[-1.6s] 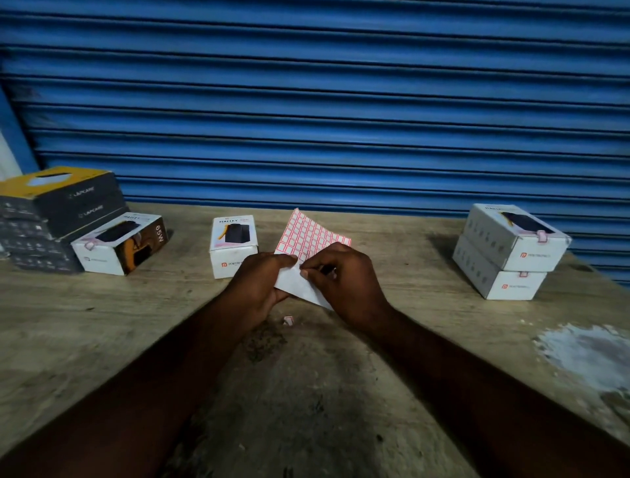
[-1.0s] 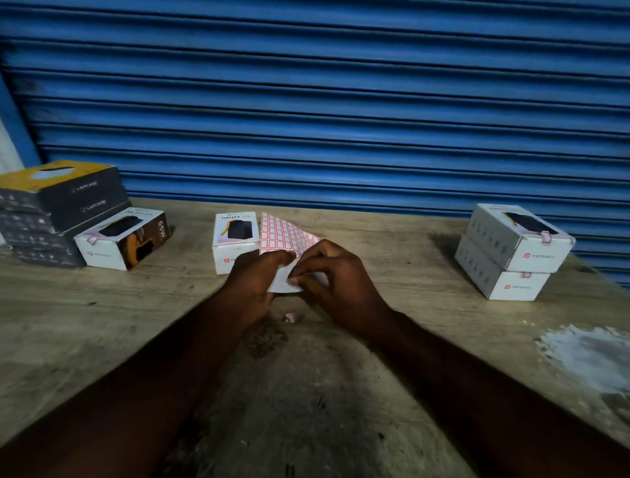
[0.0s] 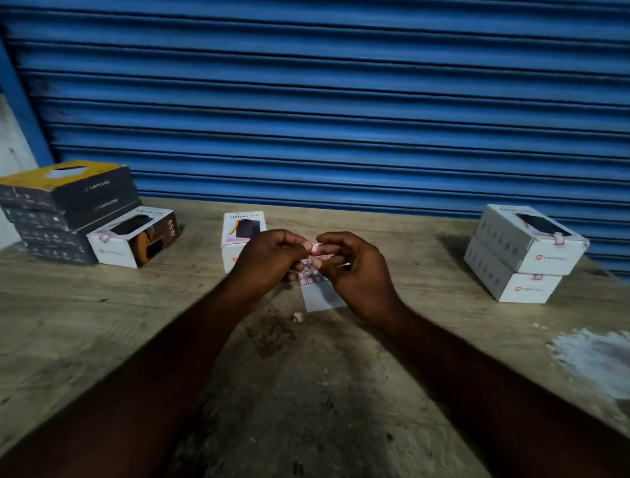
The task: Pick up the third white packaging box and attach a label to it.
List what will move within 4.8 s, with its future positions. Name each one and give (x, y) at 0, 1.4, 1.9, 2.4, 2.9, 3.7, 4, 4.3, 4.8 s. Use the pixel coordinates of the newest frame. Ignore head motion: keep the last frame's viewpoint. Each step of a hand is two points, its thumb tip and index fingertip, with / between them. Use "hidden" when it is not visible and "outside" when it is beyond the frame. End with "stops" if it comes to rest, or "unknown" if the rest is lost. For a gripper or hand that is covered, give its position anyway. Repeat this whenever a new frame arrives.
white Portronics box: (242, 239) (247, 241) (262, 235) (272, 234) (277, 239) (280, 242) (282, 242) (284, 243) (286, 227)
small red-bordered label: (315, 248) (273, 238) (279, 230) (281, 230) (283, 231) (285, 233) (287, 232) (287, 233) (292, 232)
left hand: (307, 246)/(309, 247) (236, 221)/(226, 237) (255, 223)/(262, 227) (270, 219)/(275, 223) (281, 221)/(281, 230) (283, 223)/(284, 232) (285, 224)/(287, 229) (284, 225)/(286, 228) (286, 227)/(276, 213)
right hand: (317, 260)/(318, 239) (273, 240)/(267, 231) (282, 232)/(275, 227) (280, 227)/(276, 215) (284, 225)/(281, 223) (286, 230)/(282, 225) (287, 228)/(283, 226) (286, 227)/(283, 223) (294, 233)/(302, 213)

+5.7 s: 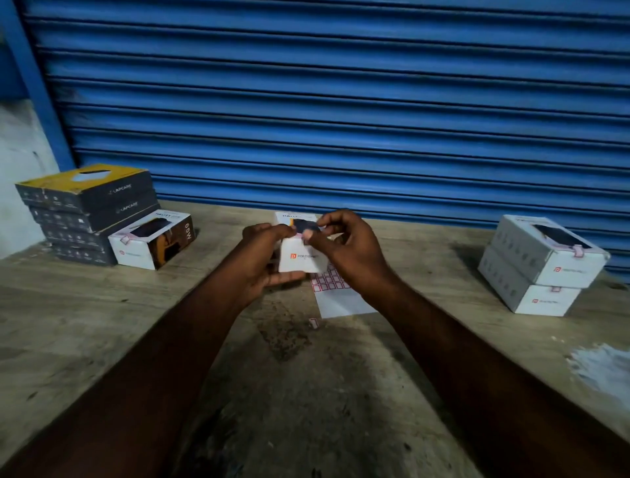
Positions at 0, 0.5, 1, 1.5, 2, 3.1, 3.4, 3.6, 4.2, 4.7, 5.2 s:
white Portronics box: (300, 242) (306, 241) (308, 227) (305, 215) (314, 212) (314, 219) (320, 217) (319, 225) (316, 244) stops
small red-bordered label: (303, 237) (306, 226) (315, 229) (316, 233) (317, 237) (334, 234) hidden hidden hidden hidden hidden
left hand: (297, 231)/(295, 230) (288, 215)/(295, 220) (314, 234)/(288, 194) (306, 230)/(292, 206) (302, 228)/(301, 206) (295, 230)/(272, 197) (308, 235)/(280, 201) (305, 228)/(286, 204) (319, 246)/(295, 210) (314, 237)/(296, 204) (323, 243)/(298, 203)
right hand: (306, 231)/(318, 227) (314, 237)/(322, 216) (327, 226)/(329, 220) (317, 243)/(326, 219) (319, 227)/(331, 222) (333, 241)/(335, 221) (326, 217)/(334, 219) (334, 224)/(329, 222) (329, 225)/(332, 202) (337, 230)/(324, 200) (326, 221)/(326, 205)

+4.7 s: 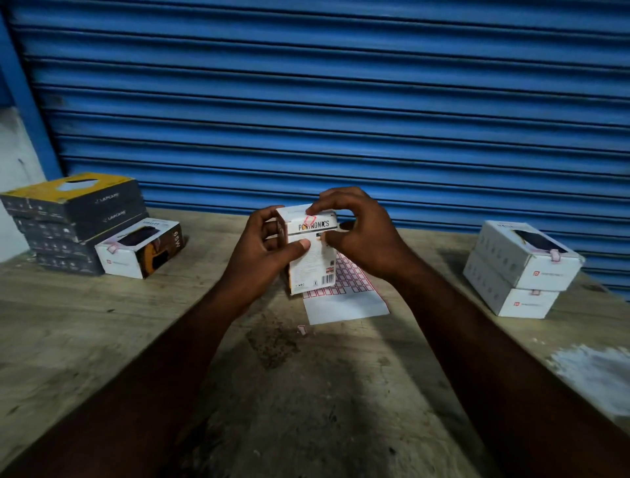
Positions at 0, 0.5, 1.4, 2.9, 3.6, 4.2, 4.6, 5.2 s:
white Portronics box: (308, 249) (308, 251) (307, 253) (307, 253) (313, 262) (315, 261) stops
left hand: (302, 244)/(285, 212) (311, 251)/(286, 211) (311, 245)/(286, 209) (302, 236)/(300, 211) (310, 243)/(311, 220) (311, 242)/(309, 218) stops
right hand: (325, 237)/(312, 208) (313, 229)/(313, 213) (321, 214)/(317, 215) (321, 211)/(320, 215) (326, 225)/(326, 227) (320, 228)/(325, 225) (319, 218)/(324, 219) (322, 237)/(326, 207)

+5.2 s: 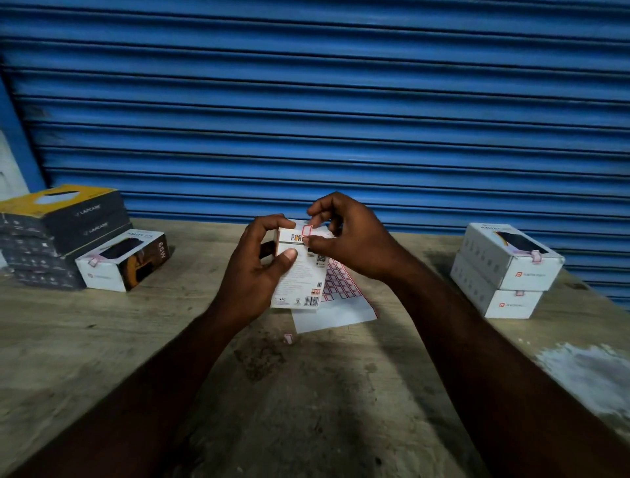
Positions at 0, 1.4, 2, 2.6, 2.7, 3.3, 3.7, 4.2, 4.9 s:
white Portronics box: (300, 264) (286, 243) (307, 256) (311, 264) (311, 263) (321, 263) (312, 267) (302, 261) (310, 247)
left hand: (294, 250)/(290, 224) (279, 249)/(265, 221) (293, 248)/(287, 231) (310, 250)/(288, 218) (318, 255)/(286, 212) (306, 270)/(300, 212) (316, 255)/(294, 210) (300, 249)/(287, 207) (306, 248)/(295, 220)
right hand: (306, 244)/(309, 214) (291, 262)/(301, 222) (322, 241)/(317, 225) (313, 274)/(333, 215) (315, 271)/(334, 213) (326, 244)/(325, 231) (332, 235)/(319, 235) (334, 236)/(317, 219) (334, 230)/(336, 221)

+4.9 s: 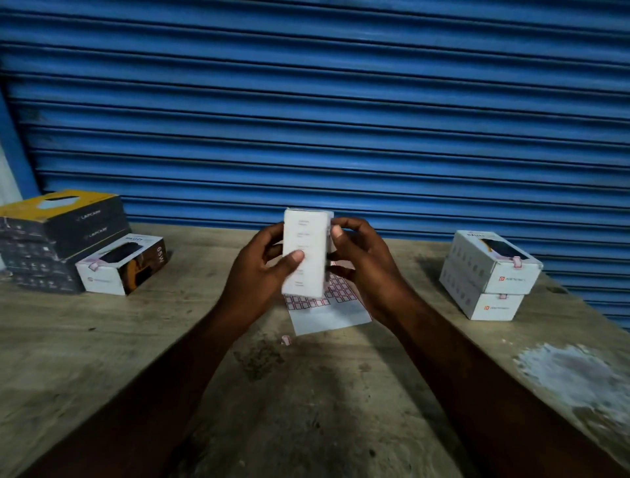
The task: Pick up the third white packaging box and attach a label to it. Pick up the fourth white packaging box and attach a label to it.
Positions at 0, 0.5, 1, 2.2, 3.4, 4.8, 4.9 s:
white Portronics box: (307, 252) (324, 268) (410, 282) (457, 289) hidden (443, 288) (443, 288)
white Portronics box: (122, 263) (122, 263) (122, 263) (122, 263) (144, 260) (315, 255) (312, 256)
small red-bordered label: hidden (337, 288) (425, 288) (472, 293) hidden (459, 293) (459, 293)
left hand: (303, 254)/(294, 227) (298, 260)/(293, 251) (391, 269)/(395, 276) (416, 271)/(420, 275) (85, 276)/(91, 253) (315, 245)/(291, 246) (312, 246)/(289, 246)
right hand: (330, 236)/(332, 228) (331, 250)/(331, 256) (405, 253)/(424, 253) (436, 260)/(427, 251) (109, 293)/(114, 261) (322, 275)/(324, 257) (322, 276)/(322, 259)

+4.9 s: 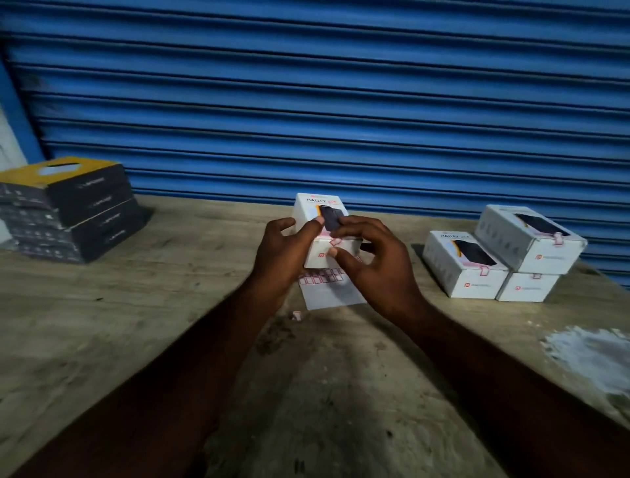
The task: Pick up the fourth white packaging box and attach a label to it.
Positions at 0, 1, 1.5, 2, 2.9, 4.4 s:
white Portronics box: (324, 231) (301, 229) (314, 237) (316, 240) (319, 241) (345, 230)
left hand: (325, 216)/(300, 218) (299, 216)/(277, 222) (312, 218)/(296, 226) (310, 221)/(294, 226) (318, 224)/(298, 226) (330, 230)/(316, 213)
right hand: (336, 249)/(336, 232) (338, 238)/(339, 237) (334, 252)/(329, 239) (332, 252)/(331, 247) (334, 250)/(335, 247) (350, 254)/(341, 243)

